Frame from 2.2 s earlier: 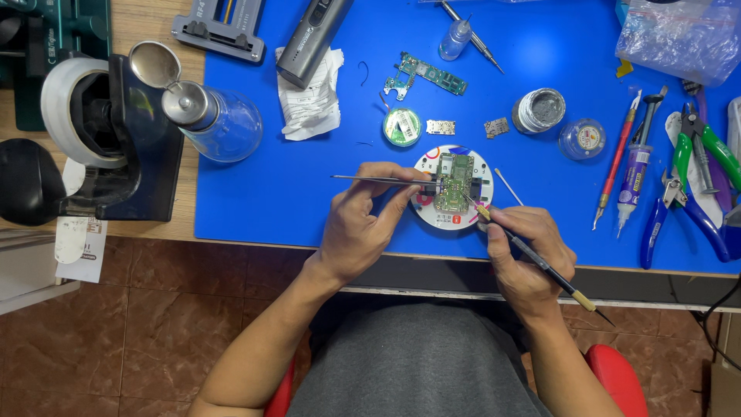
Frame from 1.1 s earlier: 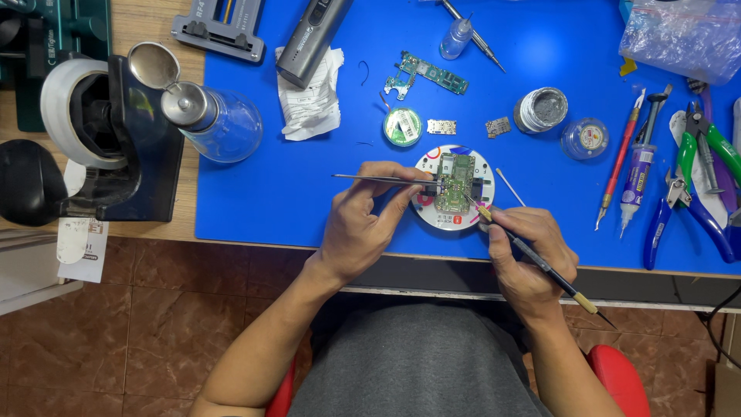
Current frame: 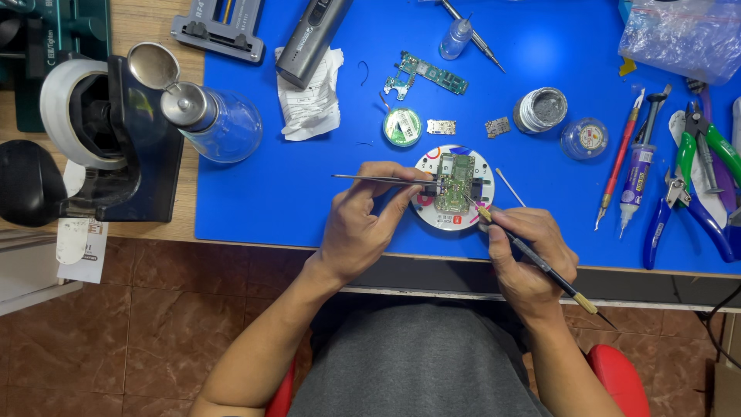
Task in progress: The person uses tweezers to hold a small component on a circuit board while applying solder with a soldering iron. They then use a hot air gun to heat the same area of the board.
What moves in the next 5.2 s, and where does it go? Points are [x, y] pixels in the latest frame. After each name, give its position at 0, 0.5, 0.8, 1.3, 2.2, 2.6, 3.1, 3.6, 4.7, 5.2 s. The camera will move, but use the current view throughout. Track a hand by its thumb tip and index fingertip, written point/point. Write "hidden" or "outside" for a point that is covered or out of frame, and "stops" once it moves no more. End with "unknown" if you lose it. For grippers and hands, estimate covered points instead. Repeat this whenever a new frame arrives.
metal tweezers: [384, 180] [385, 179] [385, 179] [385, 180] [291, 216] [323, 198] [349, 192] [362, 192] stops
black and gold pen-shaped tool: [540, 263] [541, 262] [542, 262] [544, 262] [564, 151] [610, 154] stops
purple flux syringe: [638, 168] [638, 168] [638, 168] [638, 168] [638, 168] [592, 167] [668, 196] [633, 234] [537, 215] [540, 212]
left hand: [413, 186]/[415, 174] [413, 186]/[416, 174] [413, 186]/[415, 174] [413, 187]/[415, 175] [329, 219]/[315, 206] [356, 206]/[344, 193] [384, 204]/[371, 187] [397, 207]/[392, 193] [401, 208]/[398, 191] [400, 208]/[398, 191]
right hand: [493, 221]/[496, 216] [491, 221]/[496, 216] [492, 222]/[497, 216] [492, 222]/[497, 216] [506, 139]/[558, 179] [586, 144]/[600, 137] [674, 165]/[689, 152] outside/[648, 256] [653, 211]/[562, 223] [656, 206]/[561, 222]

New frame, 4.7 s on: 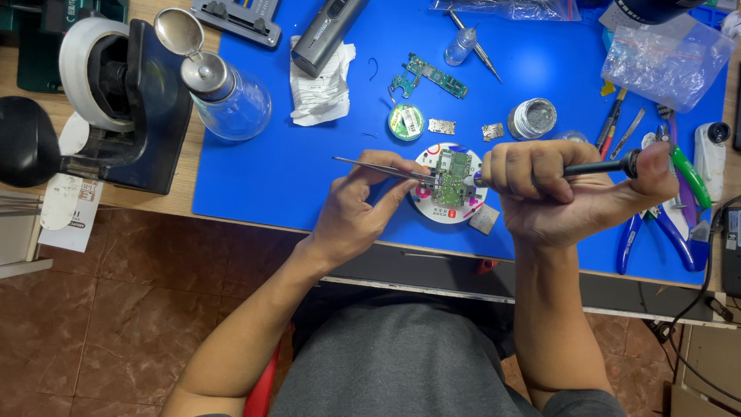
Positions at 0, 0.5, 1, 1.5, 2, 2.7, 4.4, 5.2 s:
metal tweezers: [382, 168] [383, 168] [383, 168] [384, 169] [384, 168] [278, 209] [370, 157] [375, 157]
purple flux syringe: [556, 173] [557, 172] [558, 168] [561, 166] [594, 168] [501, 119] [593, 107] [593, 107]
black and teal hot air gun: hidden hidden hidden hidden hidden hidden [609, 211] [588, 180]
left hand: [414, 186]/[413, 169] [413, 186]/[414, 169] [415, 186]/[413, 169] [416, 186]/[414, 169] [415, 185]/[415, 169] [316, 212]/[305, 201] [400, 173]/[400, 157] [403, 173]/[403, 159]
right hand: [659, 159]/[568, 195] [661, 157]/[567, 195] [665, 154]/[566, 192] [669, 154]/[567, 188] [726, 193]/[605, 199] [507, 119]/[516, 107] [703, 216]/[642, 209] [594, 151]/[638, 146]

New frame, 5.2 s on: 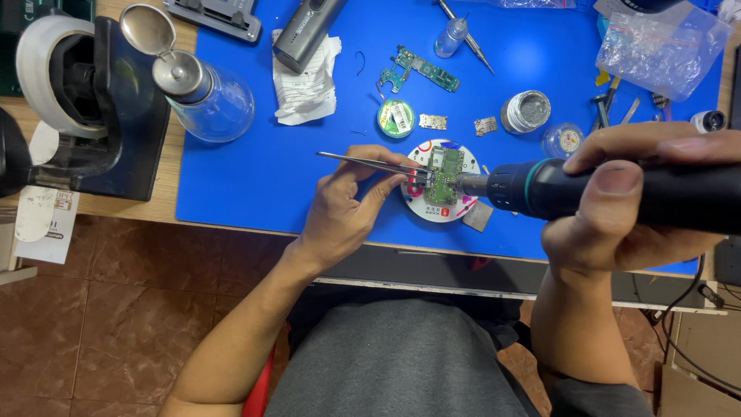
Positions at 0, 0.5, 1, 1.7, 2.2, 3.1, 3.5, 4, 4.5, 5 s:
black and teal hot air gun: [608, 192] [609, 187] [615, 193] [614, 187] [619, 181] [619, 178] [618, 179] [623, 179] [620, 182] [617, 179]
left hand: [401, 178]/[401, 163] [401, 177]/[400, 163] [403, 179]/[401, 162] [399, 176]/[394, 158] [400, 177]/[397, 157] [395, 171]/[400, 156] [392, 171]/[387, 151] [396, 174]/[398, 158] stops
right hand: [616, 160]/[665, 154] [616, 154]/[668, 145] [628, 159]/[677, 150] [616, 152]/[664, 143] [609, 141]/[661, 136] [605, 140]/[655, 135] [597, 141]/[654, 135] [608, 140]/[664, 133] [611, 143]/[660, 134] [606, 139]/[657, 133]

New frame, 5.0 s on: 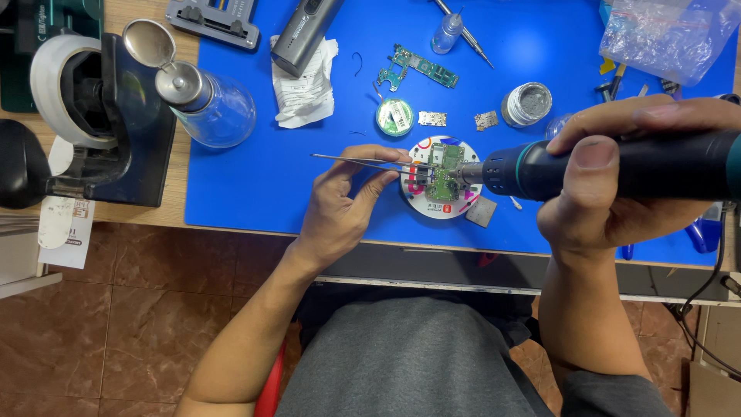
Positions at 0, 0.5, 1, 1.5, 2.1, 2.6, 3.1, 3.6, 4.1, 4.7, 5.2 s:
right hand: [593, 129]/[646, 120] [591, 133]/[643, 121] [585, 134]/[640, 125] [590, 137]/[645, 131] [585, 130]/[648, 122] [579, 133]/[636, 119] [572, 129]/[635, 112] [577, 127]/[641, 114] [586, 129]/[647, 119] [588, 130]/[647, 122] [580, 128]/[643, 116]

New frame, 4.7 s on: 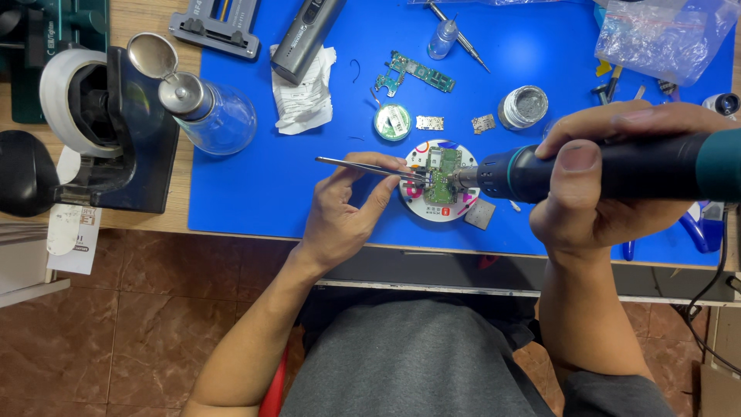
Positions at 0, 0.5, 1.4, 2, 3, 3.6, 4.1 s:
right hand: [575, 133]/[633, 124] [568, 131]/[629, 119] [560, 141]/[614, 123] [560, 139]/[615, 121] [556, 137]/[616, 120] [561, 138]/[617, 122] [565, 136]/[618, 125]

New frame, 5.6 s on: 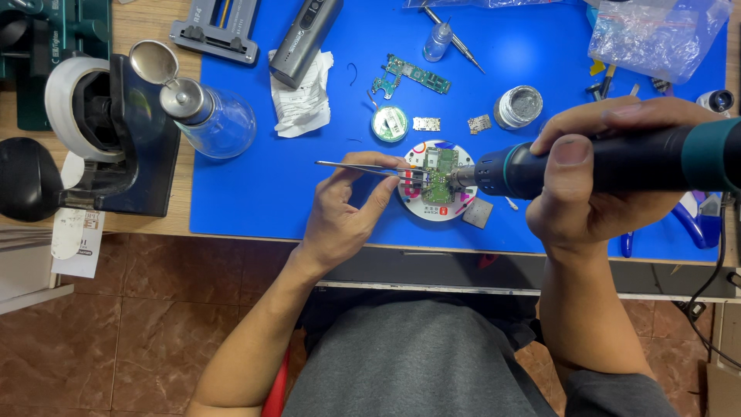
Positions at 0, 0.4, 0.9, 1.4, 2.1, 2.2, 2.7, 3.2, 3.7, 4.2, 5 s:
left hand: [396, 179]/[399, 166] [395, 179]/[398, 166] [395, 181]/[398, 166] [393, 180]/[394, 166] [383, 176]/[380, 158] [383, 176]/[379, 159] [389, 178]/[387, 165] stops
right hand: [565, 129]/[624, 117] [566, 129]/[624, 117] [569, 130]/[625, 119] [548, 140]/[601, 124] [552, 140]/[603, 125] [547, 137]/[602, 124] [552, 136]/[606, 122] [566, 130]/[625, 118] [562, 131]/[617, 120] [568, 130]/[621, 121] [575, 134]/[625, 127]

